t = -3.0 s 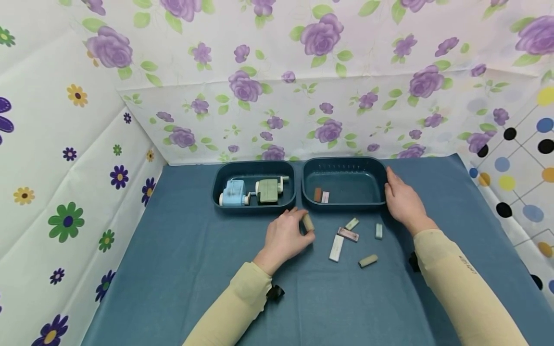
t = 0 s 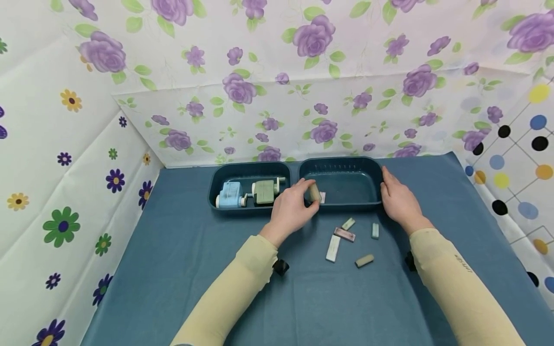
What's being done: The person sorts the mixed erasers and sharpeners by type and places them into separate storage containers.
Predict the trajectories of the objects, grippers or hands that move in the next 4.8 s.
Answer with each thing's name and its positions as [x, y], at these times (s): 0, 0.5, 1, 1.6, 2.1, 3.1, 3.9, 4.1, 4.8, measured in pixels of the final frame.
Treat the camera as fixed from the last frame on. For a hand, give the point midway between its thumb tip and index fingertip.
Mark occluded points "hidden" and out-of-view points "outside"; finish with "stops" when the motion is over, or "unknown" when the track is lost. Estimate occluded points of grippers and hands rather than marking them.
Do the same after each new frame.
tan eraser: [314, 193] [318, 187] [325, 187] [328, 191] [329, 197] stops
left hand: [313, 190] [316, 184] [323, 184] [327, 190] [325, 196] [325, 188] [327, 222] [329, 229] [332, 250]

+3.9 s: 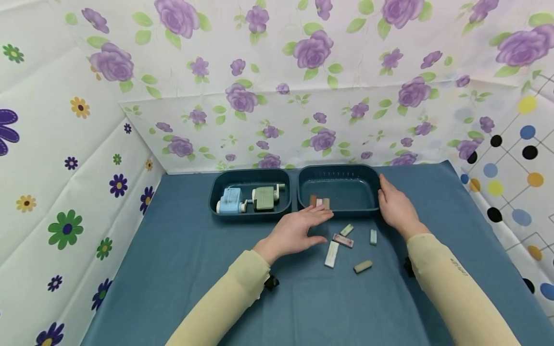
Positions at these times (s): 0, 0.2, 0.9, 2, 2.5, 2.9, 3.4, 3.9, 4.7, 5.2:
long white eraser: [332, 254] [332, 254] [332, 254] [331, 256] [330, 256] [330, 256] [330, 246] [328, 236] stops
left hand: [326, 227] [328, 234] [330, 255] [330, 253] [330, 254] [329, 252] [328, 244] [326, 233] [323, 233] [321, 232]

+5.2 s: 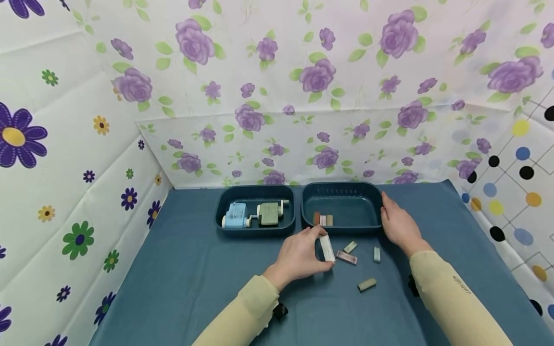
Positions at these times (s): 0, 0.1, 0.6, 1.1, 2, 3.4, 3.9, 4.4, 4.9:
long white eraser: [327, 249] [327, 246] [324, 212] [321, 210] [320, 209] [319, 204] [319, 205] [322, 203] [334, 206]
left hand: [325, 246] [325, 244] [323, 211] [320, 208] [319, 207] [318, 201] [317, 202] [321, 202] [333, 205]

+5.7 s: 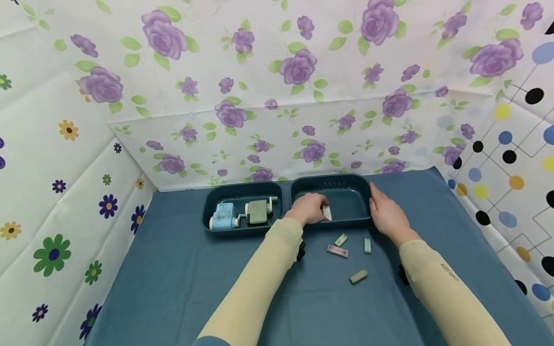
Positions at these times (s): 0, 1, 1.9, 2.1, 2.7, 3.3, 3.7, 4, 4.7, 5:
left hand: [325, 211] [328, 203] [328, 216] [328, 222] [339, 241] [348, 267] [356, 277] [357, 276] [355, 271] [355, 272]

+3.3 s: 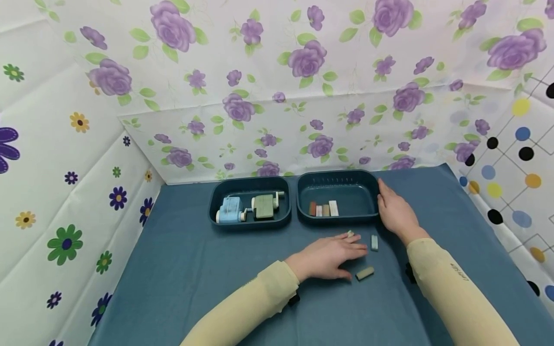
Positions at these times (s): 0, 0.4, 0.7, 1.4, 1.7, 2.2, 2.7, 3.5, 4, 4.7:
olive-gray eraser: [364, 273] [364, 273] [364, 273] [364, 272] [363, 271] [361, 272] [357, 255] [340, 220] [327, 202] [334, 198]
left hand: [354, 264] [363, 274] [363, 273] [361, 268] [361, 268] [360, 269] [354, 252] [338, 217] [326, 200] [333, 197]

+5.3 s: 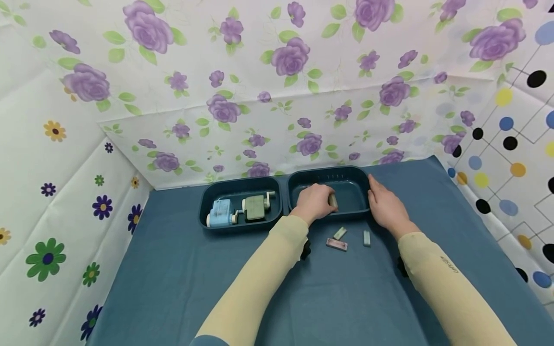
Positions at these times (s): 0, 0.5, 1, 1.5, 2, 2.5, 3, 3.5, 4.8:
left hand: [332, 202] [332, 202] [331, 196] [328, 206] [321, 222] [333, 238] [340, 246] stops

